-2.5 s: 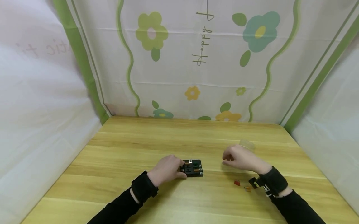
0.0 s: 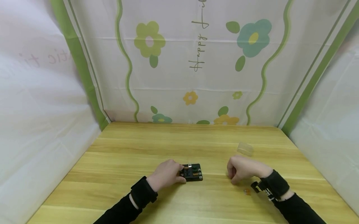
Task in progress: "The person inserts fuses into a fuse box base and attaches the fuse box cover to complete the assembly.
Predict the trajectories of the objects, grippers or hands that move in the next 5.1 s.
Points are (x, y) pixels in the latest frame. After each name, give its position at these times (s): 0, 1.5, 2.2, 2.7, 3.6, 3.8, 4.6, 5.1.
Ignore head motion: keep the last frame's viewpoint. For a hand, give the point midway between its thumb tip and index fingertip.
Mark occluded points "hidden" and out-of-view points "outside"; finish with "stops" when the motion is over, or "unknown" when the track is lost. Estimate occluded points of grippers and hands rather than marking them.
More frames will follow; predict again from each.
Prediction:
red blade fuse: hidden (227, 166) (223, 164) (222, 162) (209, 164) (205, 164) (187, 169) (185, 169)
right hand: (234, 182) (227, 168) (224, 165) (223, 164) (209, 165) (205, 165) (188, 170) (186, 171)

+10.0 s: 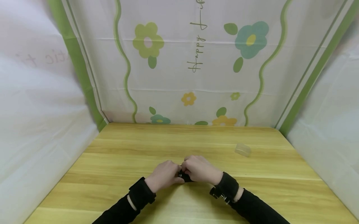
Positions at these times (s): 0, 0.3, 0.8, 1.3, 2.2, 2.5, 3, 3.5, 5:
right hand: (186, 173) (188, 172) (186, 173) (185, 173) (185, 174) (185, 174) (186, 173) (196, 169) (244, 189)

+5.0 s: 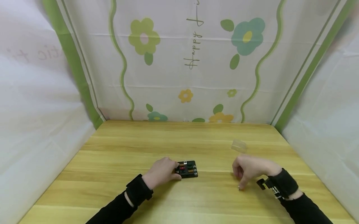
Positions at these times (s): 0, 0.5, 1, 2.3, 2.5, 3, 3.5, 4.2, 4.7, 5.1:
orange blade fuse: (241, 188) (241, 189) hidden (233, 179) (233, 179) hidden hidden (226, 161) (226, 162) (222, 161)
right hand: (240, 185) (240, 188) (241, 188) (237, 180) (237, 180) (237, 177) (232, 172) (226, 163) (226, 163) (222, 163)

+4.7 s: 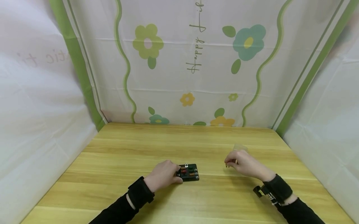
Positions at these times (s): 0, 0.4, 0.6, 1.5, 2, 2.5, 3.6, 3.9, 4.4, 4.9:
orange blade fuse: (227, 166) (224, 164) (221, 164) (199, 165) (189, 166) (183, 168) (180, 171) stops
right hand: (227, 166) (224, 166) (221, 165) (199, 168) (189, 168) (183, 170) (181, 174) (181, 174) (182, 175) (182, 178)

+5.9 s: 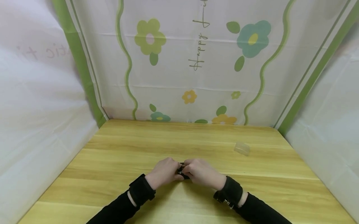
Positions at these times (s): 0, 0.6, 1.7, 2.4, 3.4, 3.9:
right hand: (184, 176) (185, 174) (190, 172) (184, 173) stops

